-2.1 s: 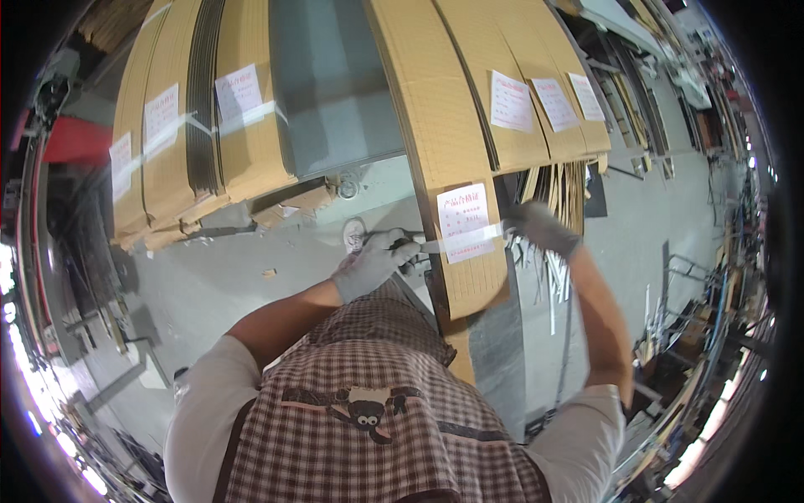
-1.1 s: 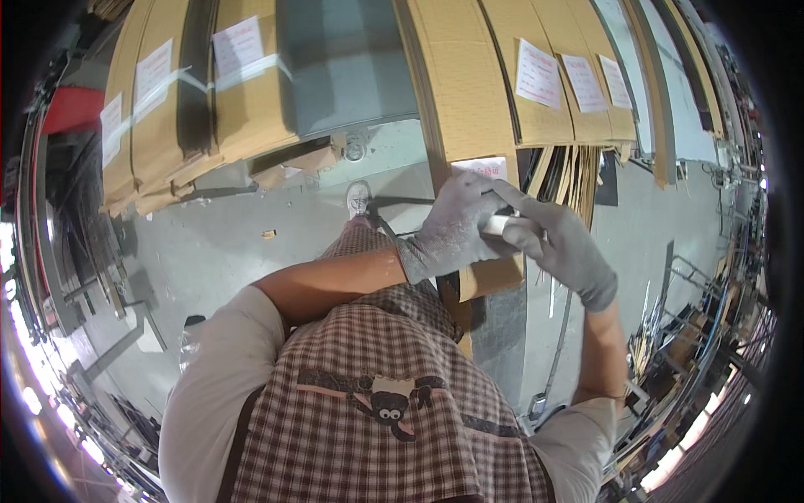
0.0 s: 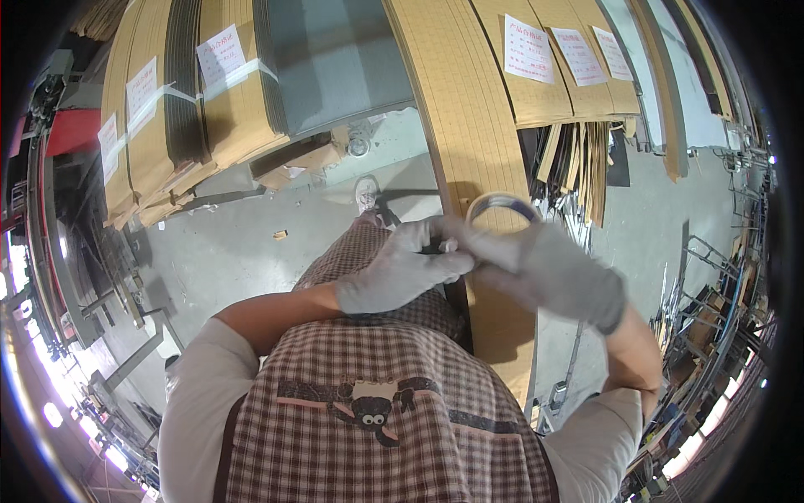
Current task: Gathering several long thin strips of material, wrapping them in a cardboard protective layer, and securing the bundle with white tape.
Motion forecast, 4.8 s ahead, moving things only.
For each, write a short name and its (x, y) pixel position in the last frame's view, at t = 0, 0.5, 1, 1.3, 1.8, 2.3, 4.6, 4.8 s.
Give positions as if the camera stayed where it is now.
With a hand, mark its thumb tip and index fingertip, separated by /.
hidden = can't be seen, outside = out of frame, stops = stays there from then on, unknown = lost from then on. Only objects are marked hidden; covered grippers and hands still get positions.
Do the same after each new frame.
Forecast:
long cardboard-wrapped bundle with label: (477, 157) (490, 192) (477, 167) (484, 196) (495, 226) (496, 294) (494, 303) (484, 341)
roll of white tape: (501, 220) (538, 177) (523, 221) (570, 194) (546, 201) (540, 207) (520, 429) (426, 445)
left hand: (455, 256)/(451, 237) (453, 203)/(459, 208) (506, 245)/(507, 214) (511, 229)/(517, 159) (483, 234)/(442, 166) (480, 239)/(448, 186) (478, 413)/(509, 405) (460, 432)/(499, 411)
right hand: (501, 252)/(475, 222) (510, 180)/(516, 169) (498, 238)/(502, 171) (555, 193)/(552, 176) (534, 207)/(535, 209) (543, 220)/(537, 210) (501, 429)/(533, 421) (452, 467)/(470, 460)

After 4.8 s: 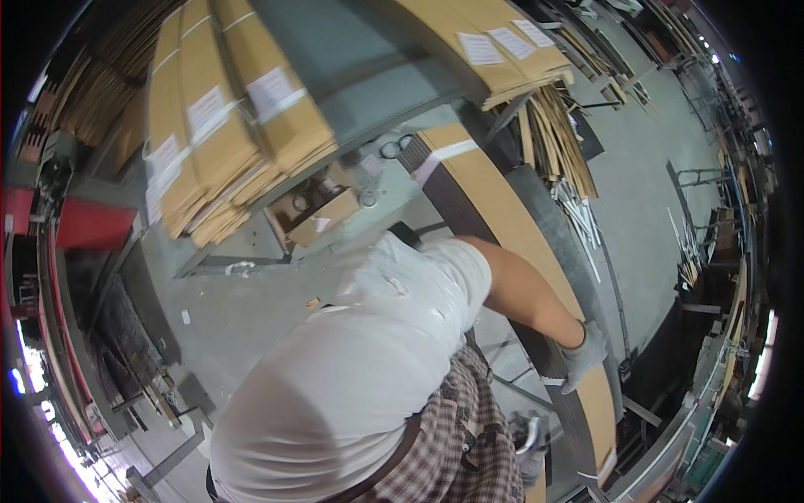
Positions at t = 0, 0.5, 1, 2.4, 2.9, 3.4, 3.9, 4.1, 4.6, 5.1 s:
long cardboard-wrapped bundle with label: (543, 296) (573, 341) (466, 294) (241, 32) (300, 23) stops
long cardboard-wrapped bundle with label: (452, 23) (452, 23) (452, 23) (452, 23) (452, 23) (433, 2) (445, 19) (473, 51) (493, 31) (464, 65)
roll of white tape: (529, 434) hidden hidden hidden hidden hidden (512, 49) (509, 48) (551, 117) hidden
left hand: (560, 390)/(586, 357) (454, 356)/(502, 293) (419, 338)/(416, 269) (250, 31)/(226, 27) (294, 58)/(274, 22) (464, 69)/(433, 83) (476, 95)/(447, 107) (504, 136)/(463, 146) (532, 149)/(515, 128) (493, 150)/(488, 154)
right hand: (567, 439)/(579, 430) (595, 393)/(611, 366) (461, 340)/(461, 297) (301, 89)/(304, 73) (510, 171)/(516, 153) (571, 197)/(578, 200) (504, 62)/(492, 47) (503, 62)/(490, 49) (557, 148)/(525, 116) (525, 147)/(507, 133)

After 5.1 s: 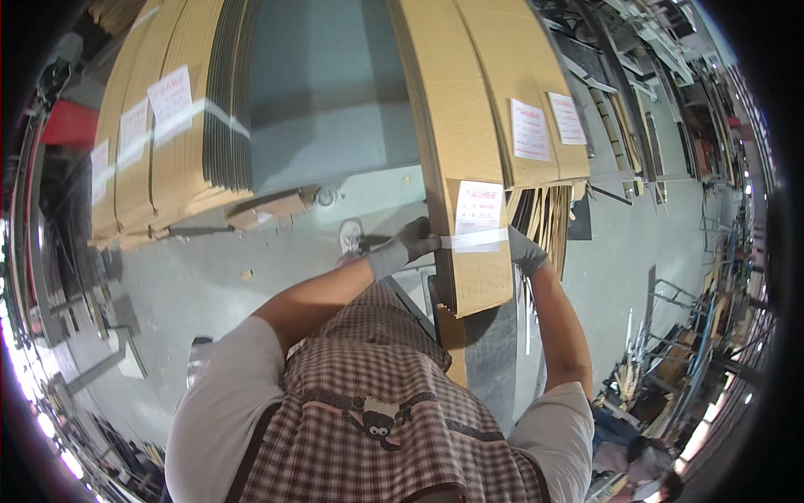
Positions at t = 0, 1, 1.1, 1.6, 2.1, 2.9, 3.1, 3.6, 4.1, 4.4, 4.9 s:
long cardboard-wrapped bundle with label: (456, 126) (465, 136) (458, 134) (476, 223) (481, 237) (479, 224) (485, 240) (486, 296) (491, 330) (491, 328) (489, 343)
roll of white tape: hidden hidden hidden hidden hidden (509, 256) (506, 258) (501, 265) (494, 271) (464, 264) (418, 253)
left hand: (443, 237)/(442, 229) (490, 257)/(499, 195) (483, 226)/(462, 169) (479, 255)/(459, 228) (440, 252)/(436, 251) (505, 278)/(506, 249) (492, 274)/(507, 207) (484, 271)/(447, 225) (450, 305)/(450, 288) (455, 263)/(444, 258) (425, 271)/(434, 258)
right hand: (481, 246)/(473, 218) (507, 231)/(506, 229) (506, 219)/(505, 221) (521, 262)/(514, 248) (507, 235)/(500, 222) (510, 270)/(507, 221) (511, 237)/(515, 232) (523, 253)/(519, 250) (502, 293)/(485, 273) (495, 260)/(489, 230) (458, 269)/(478, 250)

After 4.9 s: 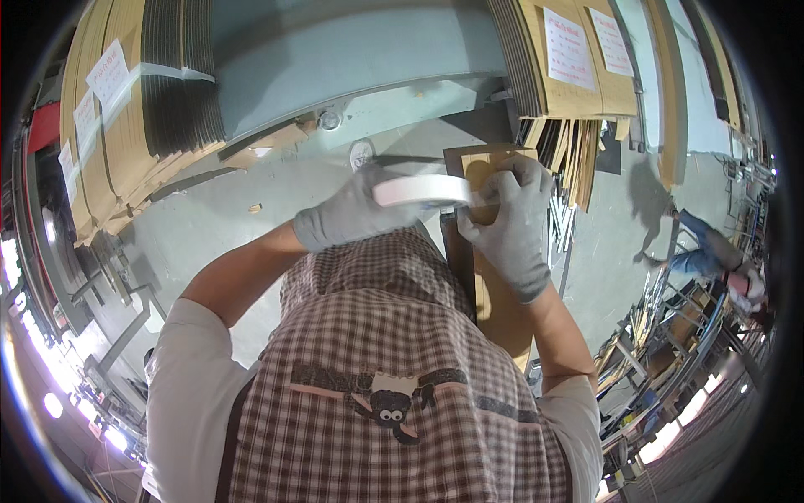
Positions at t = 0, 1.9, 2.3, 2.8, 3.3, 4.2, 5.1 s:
long cardboard-wrapped bundle with label: (502, 308) (376, 360) (350, 324) (213, 321) (122, 170) outside outside
long cardboard-wrapped bundle with label: (558, 25) (558, 25) (558, 25) (558, 25) (558, 25) (558, 25) outside
roll of white tape: (422, 192) hidden hidden (221, 298) (351, 272) (328, 47) (622, 38)
left hand: (430, 216)/(441, 198) (330, 371)/(377, 319) (313, 346)/(315, 290) (224, 304)/(223, 272) (171, 288)/(142, 233) (267, 101)/(239, 28) (524, 52)/(464, 42)
right hand: (471, 211)/(497, 190) (367, 369)/(395, 339) (357, 333)/(368, 295) (240, 357)/(202, 307) (349, 323)/(326, 244) (294, 75)/(305, 46) (599, 45)/(597, 25)

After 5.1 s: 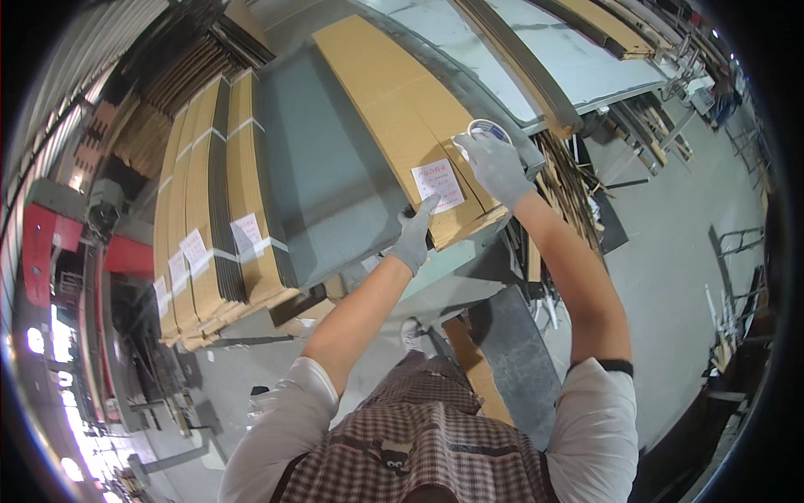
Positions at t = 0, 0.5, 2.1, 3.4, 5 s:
long cardboard-wrapped bundle with label: (392, 126) (417, 184) (407, 190) (407, 190) (478, 282)
roll of white tape: (487, 137) (486, 143) (473, 263) (507, 274) hidden
left hand: (440, 198)/(416, 207) (452, 279)/(425, 274) (477, 284)/(476, 269) (446, 328)/(444, 329) (476, 271)/(441, 237)
right hand: (475, 158)/(465, 145) (476, 156)/(463, 142) (461, 292)/(467, 235) (502, 286)/(481, 277) (509, 266)/(508, 265)

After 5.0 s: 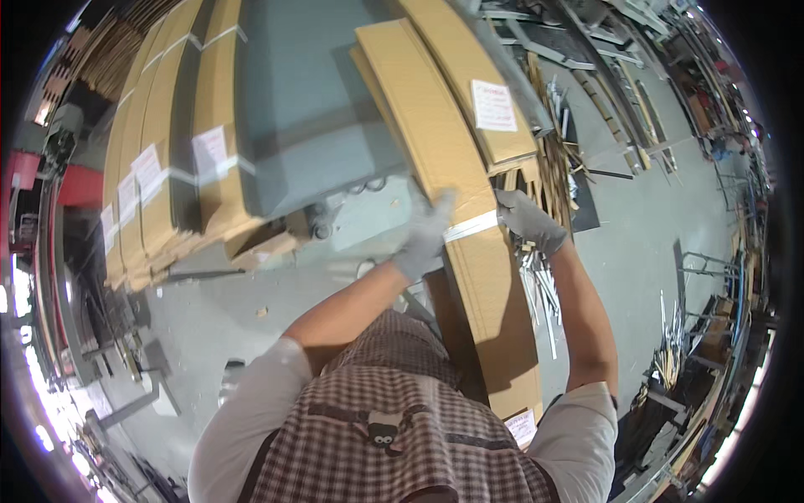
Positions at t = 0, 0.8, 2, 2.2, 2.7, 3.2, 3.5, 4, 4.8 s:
long cardboard-wrapped bundle with label: (472, 226) (496, 332) (496, 332) (496, 315) (488, 365) (455, 418) (442, 454) (336, 369) (195, 388)
roll of white tape: hidden (477, 250) (498, 246) (538, 221) hidden hidden hidden hidden (296, 357)
left hand: (472, 214)/(435, 170) (456, 286)/(449, 268) (492, 263)/(485, 248) (496, 256)/(496, 199) (482, 385)/(491, 360) (432, 461)/(493, 448) (351, 420)/(403, 395) (308, 390)/(304, 327) (178, 384)/(188, 355)
right hand: (499, 215)/(496, 213) (468, 304)/(433, 264) (490, 245)/(490, 191) (511, 235)/(508, 219) (563, 284)/(556, 282) outside outside (347, 397)/(363, 353) (289, 386)/(272, 337)

